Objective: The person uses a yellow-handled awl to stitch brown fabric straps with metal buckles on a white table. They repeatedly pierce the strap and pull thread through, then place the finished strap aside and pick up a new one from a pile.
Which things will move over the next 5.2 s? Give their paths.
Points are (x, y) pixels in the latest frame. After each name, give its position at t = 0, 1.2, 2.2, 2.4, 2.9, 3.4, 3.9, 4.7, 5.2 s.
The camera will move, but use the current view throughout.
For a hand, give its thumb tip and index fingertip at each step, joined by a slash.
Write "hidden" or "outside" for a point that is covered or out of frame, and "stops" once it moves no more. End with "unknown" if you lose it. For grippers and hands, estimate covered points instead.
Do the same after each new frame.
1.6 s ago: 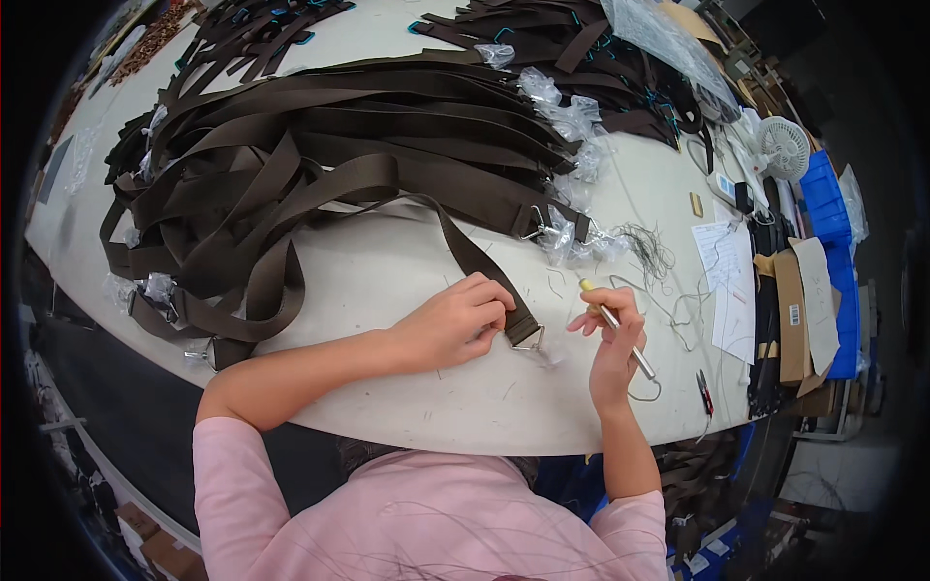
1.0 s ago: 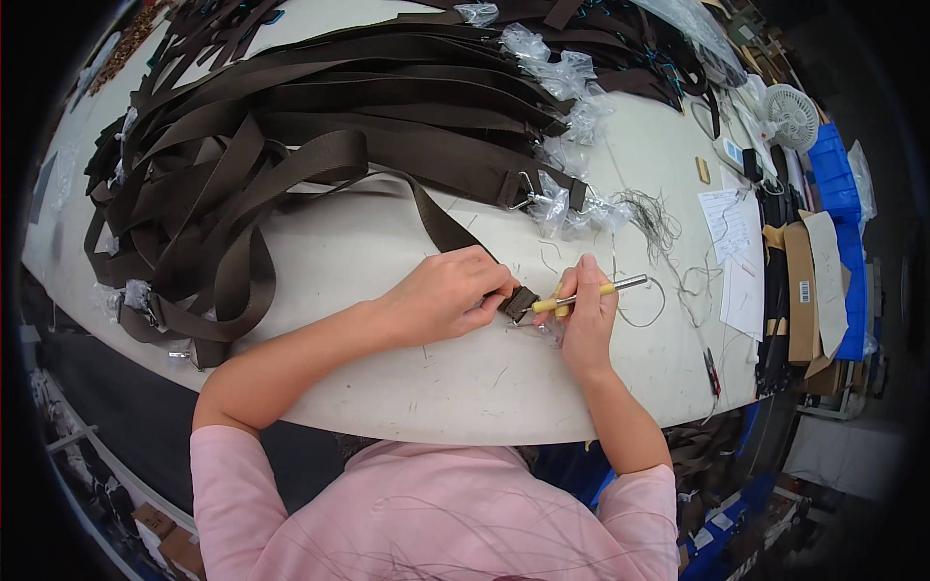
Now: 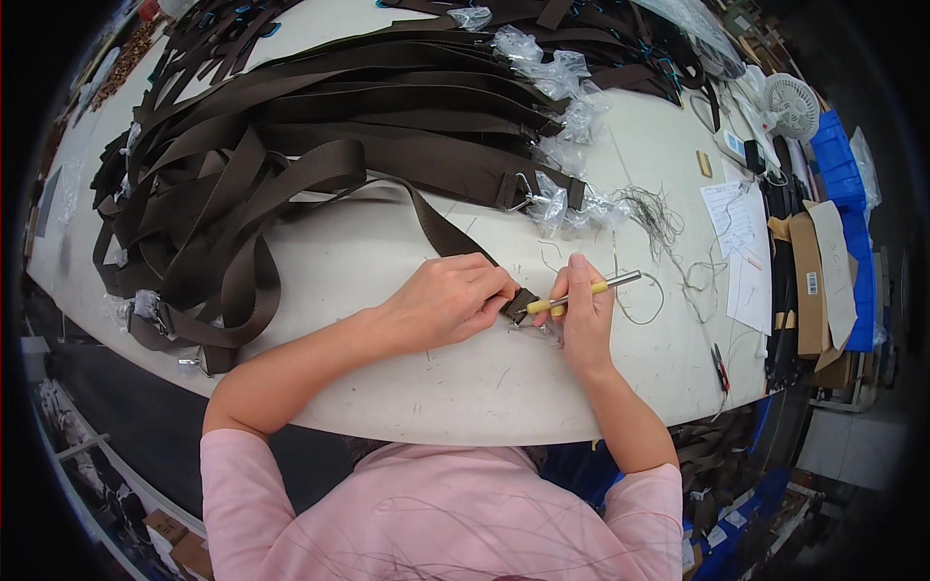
yellow-handled awl: (581, 292) (584, 312) (623, 300) (647, 309) (531, 340) (527, 331) (562, 321) (575, 383) (564, 399)
brown strap with metal buckle: hidden hidden (323, 162) (337, 227) (361, 248) (378, 227) (402, 244) (388, 258) (387, 260)
left hand: (491, 301)/(500, 294) (391, 350)/(357, 281) (421, 202)/(431, 201) (396, 315)/(398, 314) (442, 332)/(455, 320) (434, 312)/(454, 279) (461, 323)/(483, 308) (453, 378)/(468, 350) (457, 377)/(464, 353)
right hand: (579, 256)/(558, 296) (567, 292)/(553, 289) (603, 280)/(601, 274) (620, 287)/(628, 283) (480, 346)/(500, 338) (497, 330)/(513, 330) (540, 322)/(546, 317) (552, 348)/(527, 350) (530, 367)/(516, 365)

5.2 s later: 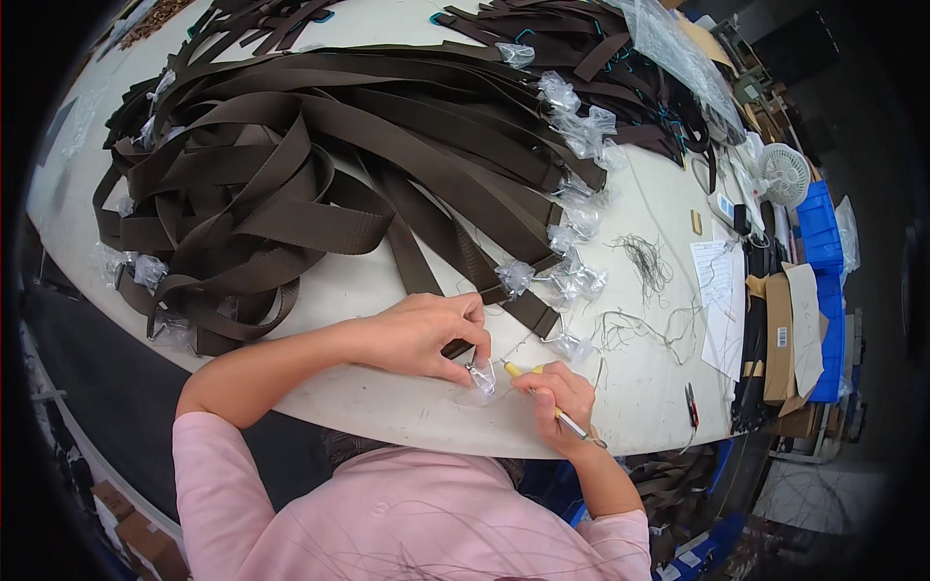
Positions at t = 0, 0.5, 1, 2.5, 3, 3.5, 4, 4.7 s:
yellow-handled awl: (561, 415) (608, 388) (533, 379) (546, 354) (532, 338) (528, 352) (605, 346) (537, 366)
brown strap with metal buckle: (413, 267) (421, 265) (427, 264) stops
left hand: (465, 387)/(474, 365) (466, 374)/(492, 346) (477, 365)/(481, 348) (472, 337)/(475, 328) (461, 346)/(478, 334) (476, 335)/(477, 328) (465, 329)/(460, 326) (481, 354)/(491, 339)
right hand: (534, 384)/(519, 382) (611, 379)/(595, 357) (499, 376)/(507, 374) (504, 349)/(524, 351) (500, 345)/(511, 341) (491, 355)/(511, 358) (533, 345)/(567, 351) (498, 365)/(516, 371)

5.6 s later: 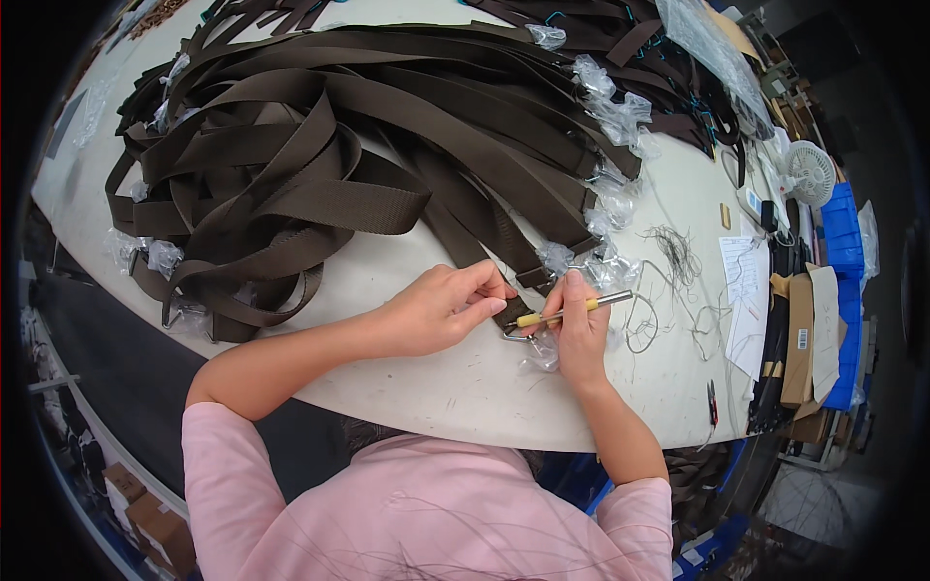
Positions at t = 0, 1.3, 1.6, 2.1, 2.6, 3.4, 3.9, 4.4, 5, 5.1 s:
yellow-handled awl: (573, 309) (572, 309) (570, 309) (621, 326) (601, 309) (585, 297) (592, 295) (569, 308) stops
left hand: (499, 303)/(486, 306) (497, 300)/(484, 301) (498, 299)/(484, 302) (491, 296)/(495, 291) (509, 310)/(512, 295) (497, 312)/(506, 304) (497, 308)/(505, 300) (487, 302)/(488, 298) stops
right hand: (574, 271)/(550, 317) (576, 272)/(549, 313) (571, 271)/(546, 313) (635, 291)/(597, 323) (611, 273)/(583, 311) (587, 260)/(561, 303) (601, 261)/(573, 299) (573, 271)/(546, 317) (562, 275)/(538, 313) (562, 275)/(538, 312)

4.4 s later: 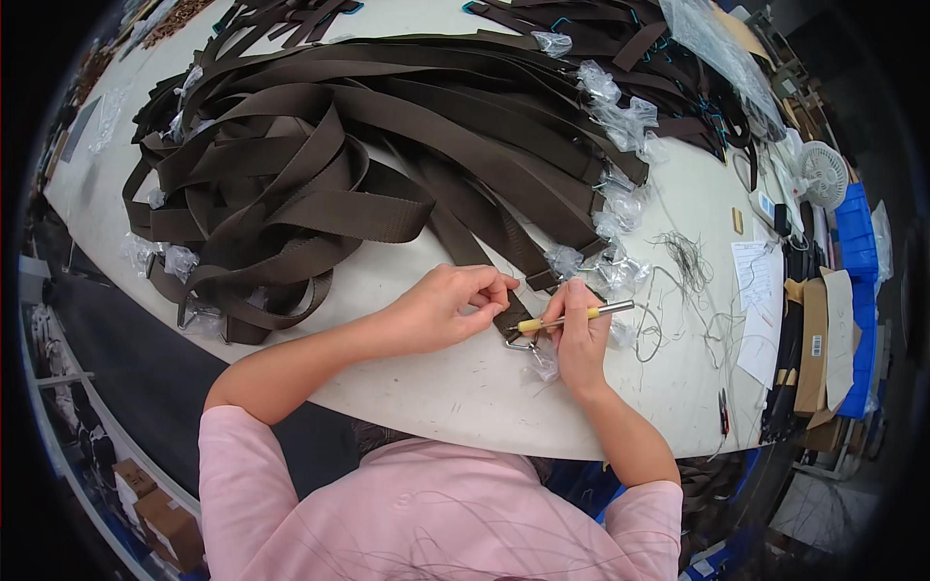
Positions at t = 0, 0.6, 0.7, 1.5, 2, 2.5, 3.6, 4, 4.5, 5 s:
yellow-handled awl: (574, 315) (568, 318) (568, 319) (600, 365) (557, 384) (550, 384) (587, 380) (550, 380) (544, 368) (559, 380)
brown strap with metal buckle: (461, 244) (460, 242) (459, 243) (436, 226) (438, 230) (444, 232) (437, 237) (441, 241) (436, 230) (442, 242)
left hand: (493, 309)/(495, 305) (497, 308)/(492, 305) (497, 308)/(492, 305) (474, 334)/(499, 298) (480, 340)/(490, 308) (479, 273)/(492, 262) (477, 321)/(468, 317) (473, 326)/(466, 324) (455, 328)/(489, 304) (500, 338)/(513, 324)
right hand: (578, 278)/(552, 324) (567, 282)/(544, 320) (567, 282)/(544, 319) (576, 355)/(569, 342) (515, 390)/(531, 381) (517, 387)/(529, 377) (547, 350)/(538, 335) (520, 348)/(507, 342) (506, 377)/(520, 374) (520, 386)/(535, 372)

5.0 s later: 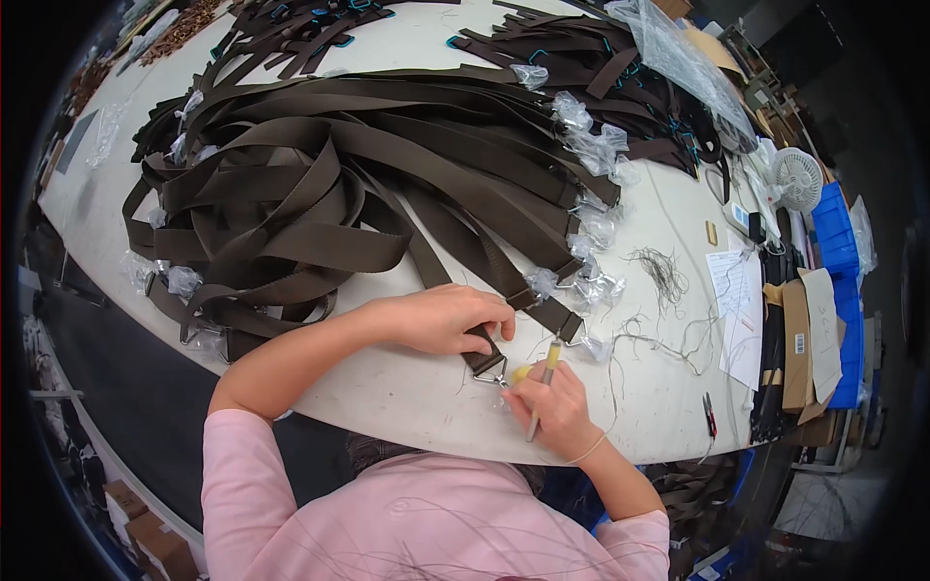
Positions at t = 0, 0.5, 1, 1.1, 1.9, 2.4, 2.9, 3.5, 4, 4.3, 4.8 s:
yellow-handled awl: (543, 389) (570, 338) (555, 337) (554, 338) (548, 380) (541, 392) (629, 354) (568, 337) (565, 337) (570, 335) (549, 344)
left hand: (486, 354)/(498, 340) (487, 337)/(485, 330) (489, 333)/(487, 327) (489, 333)/(487, 327) (452, 335)/(481, 319) (459, 313)/(482, 305) (502, 347)/(509, 337) (505, 321)/(495, 317) (507, 321)/(494, 319) (501, 317)/(491, 316) (491, 309)/(487, 322)
right hand: (507, 397)/(520, 383) (579, 305)/(550, 341) (556, 304)/(531, 343) (555, 303)/(530, 343) (514, 386)/(521, 372) (502, 388)/(523, 387) (638, 359)/(607, 329) (576, 302)/(547, 339) (572, 302)/(543, 336) (582, 301)/(551, 332) (561, 309)/(533, 346)

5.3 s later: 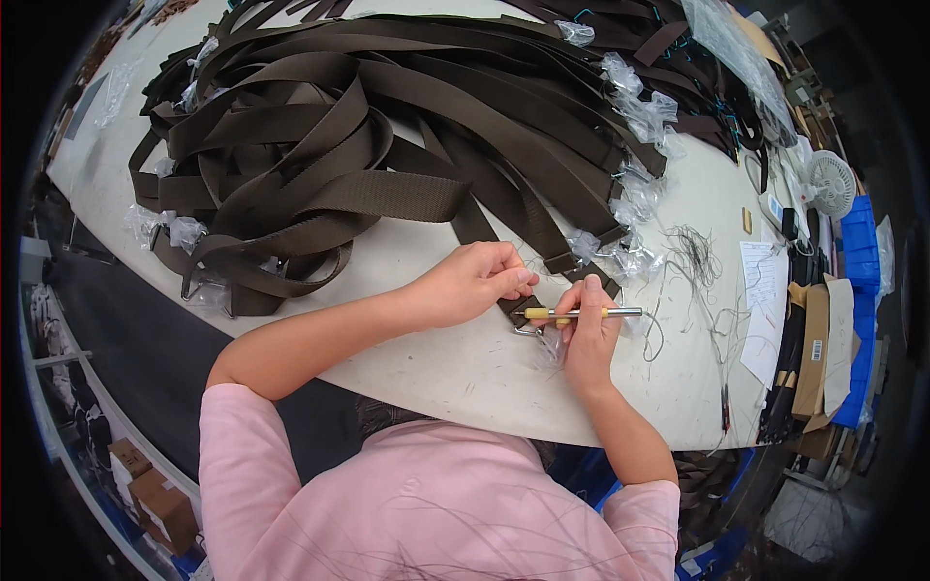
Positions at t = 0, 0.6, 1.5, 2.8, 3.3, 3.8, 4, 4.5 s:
yellow-handled awl: (580, 312) (601, 312) (602, 302) (611, 302) (600, 302) stops
brown strap with metal buckle: (472, 225) (491, 259) (470, 226) stops
left hand: (528, 272)/(520, 288) (499, 243)/(499, 241) (508, 324)/(519, 296) (496, 318)/(522, 305) (487, 315)/(517, 308) stops
right hand: (595, 277)/(560, 312) (623, 277)/(588, 313) (613, 263)/(581, 302) (626, 268)/(592, 300) (607, 267)/(578, 298) stops

